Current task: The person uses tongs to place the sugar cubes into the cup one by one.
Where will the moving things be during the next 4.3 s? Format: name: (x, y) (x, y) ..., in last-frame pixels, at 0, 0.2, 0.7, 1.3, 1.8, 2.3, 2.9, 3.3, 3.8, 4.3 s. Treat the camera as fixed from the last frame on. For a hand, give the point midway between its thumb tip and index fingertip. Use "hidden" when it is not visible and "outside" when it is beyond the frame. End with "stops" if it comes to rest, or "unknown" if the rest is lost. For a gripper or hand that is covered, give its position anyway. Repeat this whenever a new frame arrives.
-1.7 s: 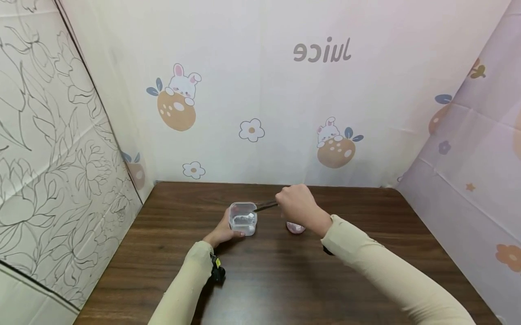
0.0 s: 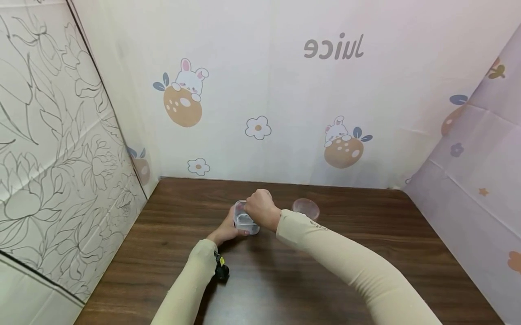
metal tongs: (256, 216) (256, 215) (256, 215) (262, 206) (276, 202) (295, 199) (318, 201) (319, 212) (314, 214) (316, 209)
white sugar cube: hidden hidden hidden (249, 208) (259, 201) (275, 198) (299, 199) (302, 209) (298, 212) hidden
right hand: (266, 210) (266, 210) (275, 207) (290, 210) (303, 206) (320, 204) (344, 207) (345, 216) (337, 218) (341, 214)

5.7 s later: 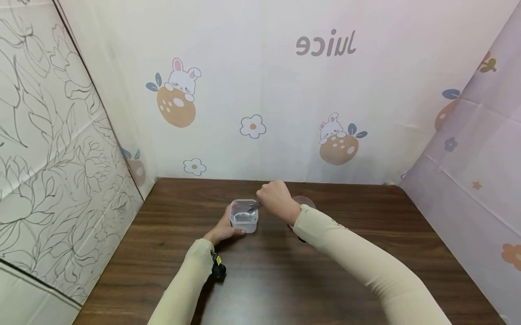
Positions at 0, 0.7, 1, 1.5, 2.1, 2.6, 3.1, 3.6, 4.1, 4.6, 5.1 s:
metal tongs: (255, 207) hidden hidden hidden hidden (252, 210) (261, 207) (281, 200) (305, 198) (319, 206) (311, 205)
white sugar cube: hidden hidden hidden hidden hidden hidden (249, 210) (264, 202) (287, 198) (302, 207) (303, 208)
right hand: (276, 199) (261, 198) (261, 200) (262, 199) (263, 200) (272, 201) (285, 211) (310, 204) (329, 202) (346, 212) (335, 206)

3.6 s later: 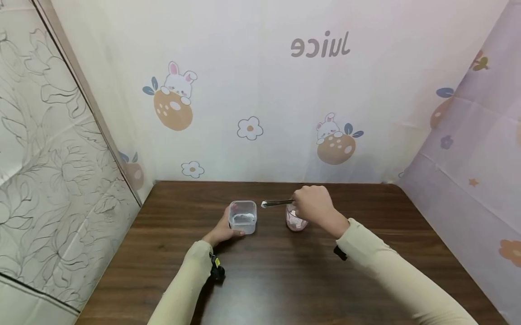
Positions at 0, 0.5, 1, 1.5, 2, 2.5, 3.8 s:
metal tongs: (280, 202) (304, 200) (318, 207) (311, 206) (307, 209) (312, 202) (288, 242)
white sugar cube: (264, 204) (286, 199) (301, 209) (302, 209) (300, 213) stops
right hand: (309, 206) (328, 203) (345, 212) (334, 207) (327, 204) (336, 209) (308, 244)

